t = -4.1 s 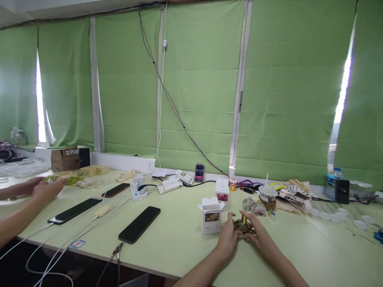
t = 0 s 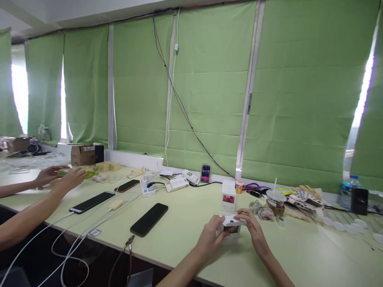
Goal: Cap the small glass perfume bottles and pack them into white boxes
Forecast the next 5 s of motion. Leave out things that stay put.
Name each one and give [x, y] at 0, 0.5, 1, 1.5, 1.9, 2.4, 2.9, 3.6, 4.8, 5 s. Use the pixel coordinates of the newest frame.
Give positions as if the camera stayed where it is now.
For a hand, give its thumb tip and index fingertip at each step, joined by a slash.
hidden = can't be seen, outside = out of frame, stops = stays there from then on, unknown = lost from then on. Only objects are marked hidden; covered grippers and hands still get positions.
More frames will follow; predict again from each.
white box with yellow flower picture: [231, 229] [234, 228] [235, 228] [237, 234] [237, 234] [231, 231] [230, 232] [232, 230] [228, 227] [227, 226]
left hand: [226, 234]/[228, 223] [226, 235]/[229, 225] [229, 239]/[231, 230] [232, 245]/[235, 236] [231, 245]/[235, 235] [222, 229]/[227, 219] [222, 228]/[225, 217] [224, 241]/[223, 212] [221, 224]/[218, 207] [220, 222]/[219, 207]
right hand: [248, 220]/[236, 220] [252, 219]/[239, 218] [247, 223]/[242, 219] [245, 224]/[240, 224] [244, 225]/[239, 224] [237, 228]/[236, 217] [235, 232]/[235, 218] stops

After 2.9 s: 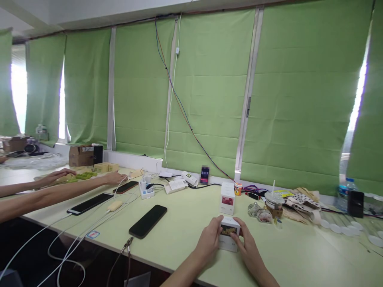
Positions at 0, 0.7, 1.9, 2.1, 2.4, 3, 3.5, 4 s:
white box with yellow flower picture: [229, 234] [231, 232] [227, 229] [227, 228] [226, 228] [227, 228] [226, 224] [228, 209]
left hand: [221, 229]/[224, 218] [223, 242]/[222, 214] [220, 226]/[217, 209] [219, 224]/[218, 208] [218, 223]/[218, 209] [219, 223]/[218, 208] [219, 221]/[214, 205] unknown
right hand: [234, 233]/[233, 219] [236, 233]/[237, 218] [233, 234]/[237, 215] [234, 234]/[237, 215] [233, 234]/[237, 215] [233, 236]/[237, 215] [234, 240]/[236, 212] [234, 219]/[235, 200]

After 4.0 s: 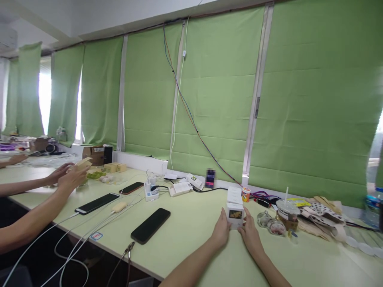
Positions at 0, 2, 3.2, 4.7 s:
white box with green and white flower picture: [196, 183] [196, 183] [196, 183] [210, 224]
flat unfolded white box: hidden [205, 205] [205, 205] [249, 239]

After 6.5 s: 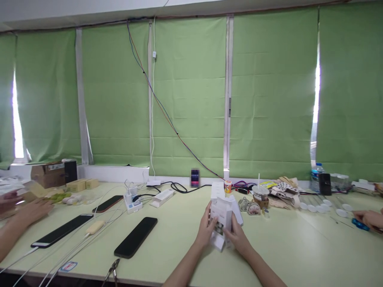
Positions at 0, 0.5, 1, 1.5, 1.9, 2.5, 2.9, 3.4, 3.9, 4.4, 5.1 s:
white box with green and white flower picture: [220, 223] [226, 226] [227, 228] [225, 230] [221, 231] [220, 230] [222, 231] [224, 231] [224, 234] stops
left hand: [216, 216]/[212, 201] [221, 221]/[215, 203] [222, 222]/[218, 205] [219, 218]/[217, 204] [216, 216]/[217, 206] [215, 215]/[216, 204] [217, 216]/[218, 203] [219, 219]/[221, 205] [220, 221]/[223, 209] [219, 219]/[221, 209] [218, 220]/[224, 212]
right hand: [224, 226]/[226, 208] [230, 218]/[232, 204] [231, 217]/[232, 204] [231, 216]/[231, 206] [228, 219]/[229, 212] [227, 221]/[229, 214] [237, 214]/[238, 207] [238, 217]/[232, 211] [237, 217]/[231, 213] stops

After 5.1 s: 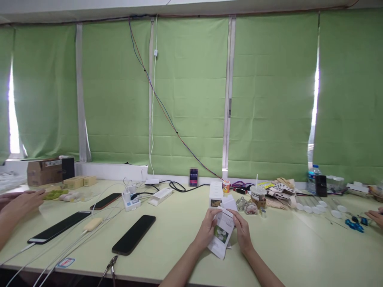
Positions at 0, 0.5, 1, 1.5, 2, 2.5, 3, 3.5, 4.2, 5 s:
white box with green and white flower picture: [221, 234] [221, 234] [220, 233] [220, 232] [219, 233] [219, 235] [227, 228] [225, 215] [214, 209] [214, 210]
left hand: [217, 219]/[222, 212] [216, 218]/[221, 212] [216, 218]/[217, 208] [216, 217]/[218, 207] [215, 217]/[217, 209] [217, 218]/[216, 207] [218, 220]/[219, 222] [225, 235]/[227, 229] [210, 210]/[203, 201] [208, 210]/[202, 199]
right hand: [233, 216]/[227, 212] [233, 217]/[226, 212] [232, 216]/[225, 212] [232, 217]/[226, 213] [230, 218]/[223, 214] [226, 219]/[223, 215] [239, 213]/[236, 209] [237, 212]/[236, 205] [224, 221]/[221, 207] [223, 223]/[221, 211]

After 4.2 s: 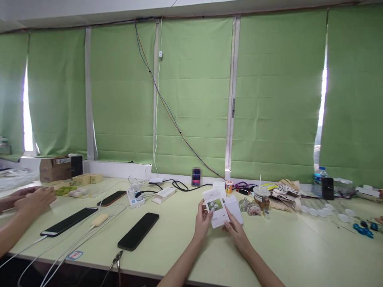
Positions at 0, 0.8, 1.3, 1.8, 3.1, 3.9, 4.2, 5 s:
white box with green and white flower picture: [216, 209] [216, 210] [216, 212] [226, 223] [222, 229] [222, 231] [222, 230] [219, 216]
left hand: [212, 210]/[206, 200] [211, 209]/[204, 198] [212, 210]/[209, 203] [223, 223]/[219, 211] [213, 212]/[212, 216] [215, 217]/[214, 208] [215, 217]/[216, 211] [211, 214]/[208, 201]
right hand: [226, 220]/[224, 207] [225, 223]/[223, 210] [224, 223]/[224, 212] [239, 217]/[235, 212] [234, 219]/[230, 222] [233, 221]/[228, 210] [231, 220]/[227, 210] unknown

